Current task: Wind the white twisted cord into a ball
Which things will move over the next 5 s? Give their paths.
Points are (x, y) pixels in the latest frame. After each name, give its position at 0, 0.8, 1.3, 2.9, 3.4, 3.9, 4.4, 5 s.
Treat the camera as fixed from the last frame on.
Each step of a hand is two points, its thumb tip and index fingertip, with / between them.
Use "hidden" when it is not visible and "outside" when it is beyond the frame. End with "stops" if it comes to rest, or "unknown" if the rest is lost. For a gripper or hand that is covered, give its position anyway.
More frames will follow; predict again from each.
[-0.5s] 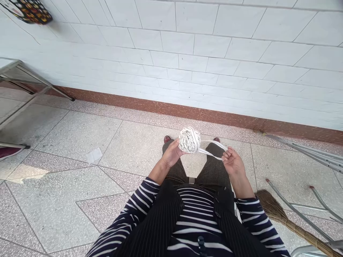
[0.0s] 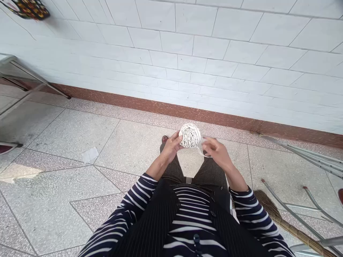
ball of white twisted cord: (190, 136) (207, 138) (202, 140) (187, 127) stops
loose length of white cord: (203, 150) (190, 141) (201, 158) (205, 139) (211, 135) (216, 135) (193, 137) (202, 150)
left hand: (182, 136)/(185, 129) (189, 147)/(189, 150) (201, 167)/(200, 173) (205, 153)/(204, 160) (207, 158)/(207, 164) (205, 161)/(204, 168) (193, 131)/(198, 132) (187, 138)/(186, 140)
right hand: (203, 148)/(203, 137) (205, 143)/(209, 128) (201, 141)/(206, 134) (213, 113)/(209, 116) (219, 104)/(214, 108) (229, 105)/(225, 105) (201, 141)/(197, 140) (205, 155)/(201, 153)

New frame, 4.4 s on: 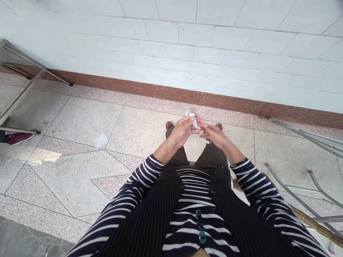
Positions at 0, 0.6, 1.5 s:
loose length of white cord: (195, 123) (204, 136) (196, 141)
left hand: (195, 117)/(200, 118) (190, 124)/(189, 126) (192, 132)/(196, 135)
right hand: (204, 127)/(200, 126) (208, 142)/(203, 140) (196, 151)/(193, 148)

